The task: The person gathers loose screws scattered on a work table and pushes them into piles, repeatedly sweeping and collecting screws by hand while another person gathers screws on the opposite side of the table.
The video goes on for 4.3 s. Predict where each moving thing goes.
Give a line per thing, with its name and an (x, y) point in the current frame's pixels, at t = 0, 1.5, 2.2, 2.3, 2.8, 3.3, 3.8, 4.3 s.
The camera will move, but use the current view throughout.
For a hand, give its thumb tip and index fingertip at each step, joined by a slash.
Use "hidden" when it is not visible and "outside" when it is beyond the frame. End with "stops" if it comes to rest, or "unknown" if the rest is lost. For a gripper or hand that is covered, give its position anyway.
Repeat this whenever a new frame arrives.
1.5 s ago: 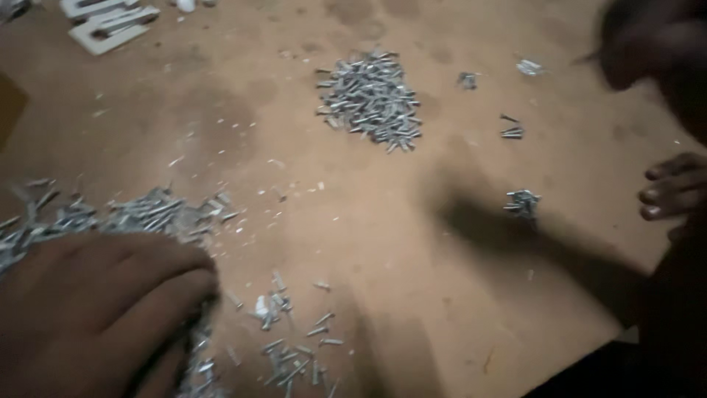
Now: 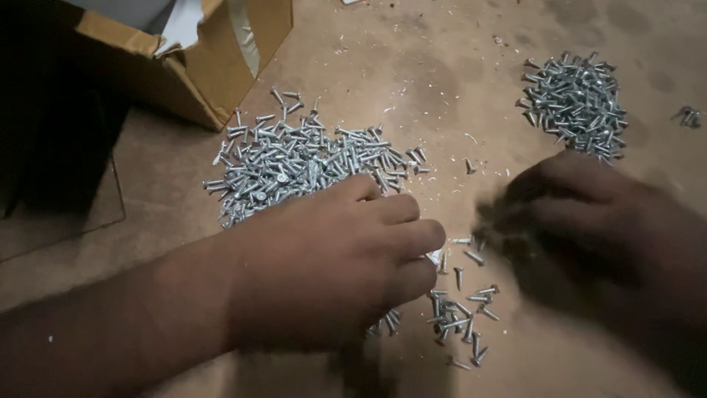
small bunch of silver screws: (455, 318) (455, 318) (455, 318) (455, 318) (455, 318) (455, 318) (470, 323) (455, 319)
left hand: (390, 302)/(396, 287) (383, 246)/(395, 232) (369, 271)/(397, 235) (381, 262)/(396, 232) (383, 246)/(386, 230) (392, 268)/(412, 239) (409, 337)/(460, 331) (392, 337)/(416, 324)
right hand: (536, 260)/(494, 222) (497, 210)/(482, 181) outside outside (570, 227)/(560, 193) (570, 189)/(537, 146) (478, 334)/(464, 294) (597, 191)/(597, 171)

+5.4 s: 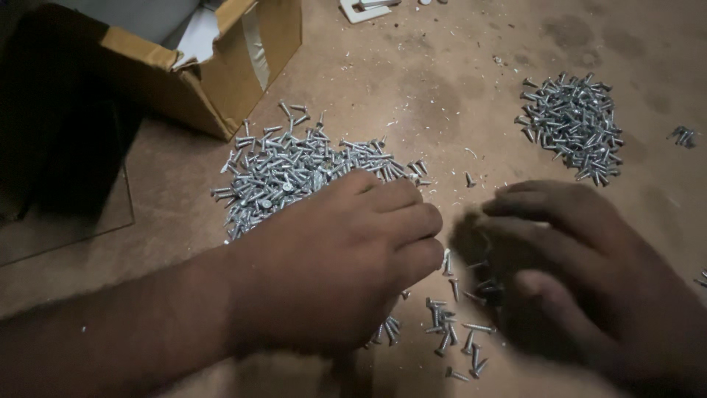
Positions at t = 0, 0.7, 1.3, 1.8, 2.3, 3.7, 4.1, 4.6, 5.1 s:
long silver screw: (477, 327) (477, 327) (477, 327) (477, 327) (477, 327) hidden (479, 325) outside outside
left hand: (391, 285)/(414, 267) (383, 250)/(384, 221) (392, 262)/(405, 236) (389, 254)/(406, 224) (395, 249)/(410, 224) (392, 244)/(415, 214) (390, 247)/(415, 214) (367, 253)/(393, 208) (341, 237)/(365, 205)
right hand: (520, 276)/(493, 217) (551, 292)/(499, 242) (641, 163)/(631, 126) (482, 207)/(472, 182) (532, 234)/(515, 221) (496, 371)/(448, 336) (512, 347)/(508, 330) outside outside

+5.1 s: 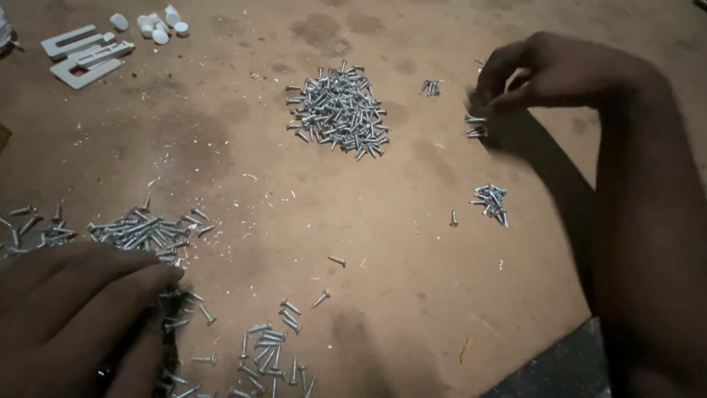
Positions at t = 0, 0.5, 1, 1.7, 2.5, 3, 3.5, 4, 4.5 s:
long silver screw: (475, 118) hidden hidden hidden (454, 126) hidden hidden hidden hidden
left hand: (157, 315)/(166, 270) (170, 307)/(172, 261) (162, 304)/(173, 262) (113, 334)/(150, 252) (120, 320)/(145, 243) (148, 319)/(169, 264) (162, 380)/(185, 351) (169, 355)/(183, 313) (148, 306)/(155, 274)
right hand: (498, 110)/(487, 100) (471, 53)/(454, 24) (386, 218)/(341, 215) (325, 338)/(260, 329) (349, 230)/(324, 231) unknown

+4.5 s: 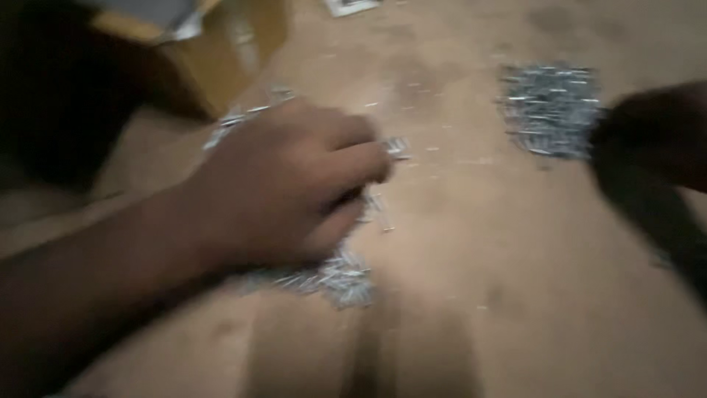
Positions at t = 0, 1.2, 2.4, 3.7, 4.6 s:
left hand: (348, 201)/(367, 177) (337, 277)/(376, 260) (337, 275)/(344, 259) (348, 271)/(343, 256) (335, 218)/(327, 201)
right hand: (584, 158)/(572, 145) (464, 316)/(394, 281) (423, 300)/(420, 286) outside/(540, 397) (436, 325)/(403, 288)

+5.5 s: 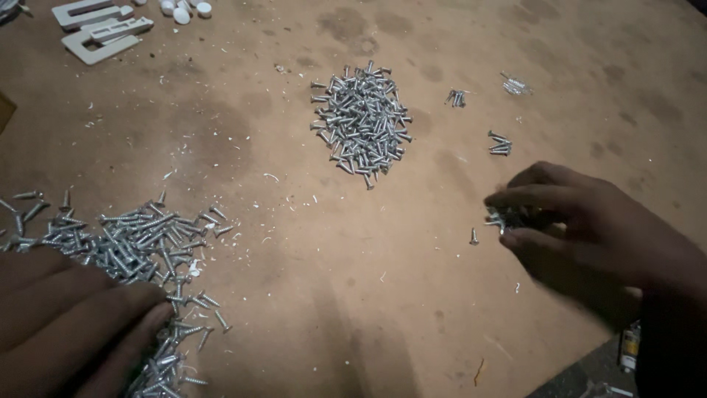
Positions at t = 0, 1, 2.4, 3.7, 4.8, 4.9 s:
handful of silver screws: hidden hidden (260, 304) (260, 304) (282, 306) (267, 306)
left hand: (162, 315)/(156, 293) (71, 257)/(72, 228) (159, 296)/(160, 260) (197, 387)/(210, 295) (159, 367)/(156, 316) (161, 365)/(158, 311)
right hand: (512, 240)/(494, 207) (259, 234)/(239, 202) (407, 173)/(397, 160) (371, 211)/(352, 190) (286, 350)/(256, 305) (291, 365)/(262, 318)

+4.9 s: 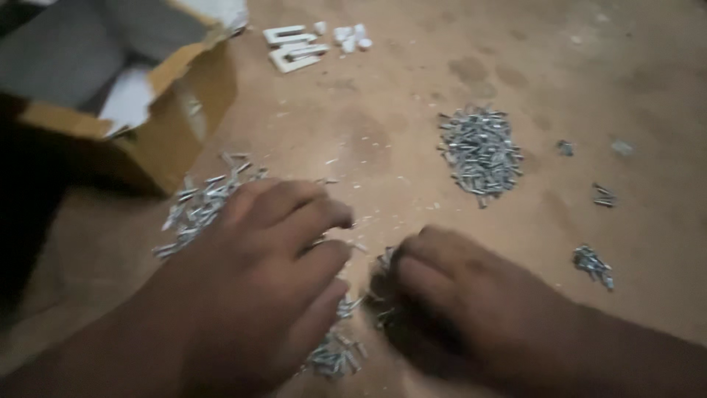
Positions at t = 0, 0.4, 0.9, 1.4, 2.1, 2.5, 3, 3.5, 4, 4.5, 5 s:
handful of silver screws: (392, 287) (420, 282) stops
thin silver nail: (395, 265) (596, 166) (631, 148) (571, 148) hidden hidden hidden hidden hidden hidden hidden
long silver screw: hidden hidden hidden (475, 306) (475, 306) (475, 306) (475, 306) (475, 306) (536, 259) (644, 186) (610, 188)
left hand: (338, 300)/(341, 260) (299, 284)/(307, 254) (253, 280)/(274, 265) (255, 284)/(282, 267) (344, 295)/(358, 263) (340, 295)/(352, 263) (343, 291)/(352, 261) (342, 291)/(350, 263) (334, 299)/(340, 266) (275, 285)/(289, 262) (259, 281)/(277, 263)
right hand: (410, 340)/(393, 294) (598, 182)/(586, 173) (658, 153)/(644, 140) (593, 151)/(580, 143) (505, 237)/(488, 221) (463, 307)/(443, 280) (472, 315)/(447, 291) (505, 269)/(489, 262) (544, 270)/(544, 257) (674, 190)/(651, 178) (616, 191)/(616, 182)

